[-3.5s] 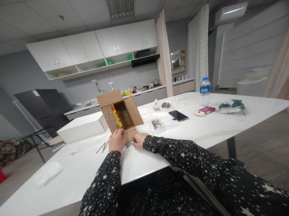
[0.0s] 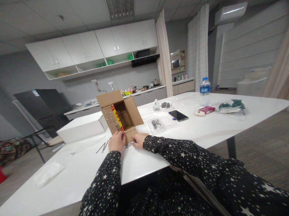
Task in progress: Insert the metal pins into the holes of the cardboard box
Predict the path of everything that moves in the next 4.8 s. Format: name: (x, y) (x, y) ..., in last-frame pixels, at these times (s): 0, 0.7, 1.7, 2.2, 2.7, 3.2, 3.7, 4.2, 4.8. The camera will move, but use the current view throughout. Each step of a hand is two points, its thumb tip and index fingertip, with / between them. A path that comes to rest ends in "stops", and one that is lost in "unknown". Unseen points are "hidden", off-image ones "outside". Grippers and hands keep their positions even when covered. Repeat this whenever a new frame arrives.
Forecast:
left hand: (124, 135)/(125, 134) (129, 139)/(130, 139) (130, 143)/(133, 143) (131, 144)/(134, 142) (132, 143)/(133, 143) (131, 143)/(133, 143) (131, 140)/(132, 141) (130, 137)/(130, 138) (127, 134)/(127, 133)

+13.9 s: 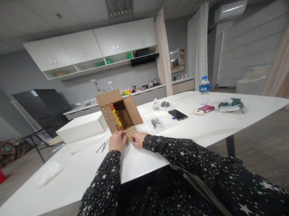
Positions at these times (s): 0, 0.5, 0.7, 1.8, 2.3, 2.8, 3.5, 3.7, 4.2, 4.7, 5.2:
left hand: (124, 136)/(125, 134) (128, 139)/(130, 139) (130, 141)/(133, 141) (126, 136)/(127, 132) (126, 136)/(127, 133) (130, 141)/(133, 141) (131, 141)/(130, 143) (131, 140)/(131, 142) stops

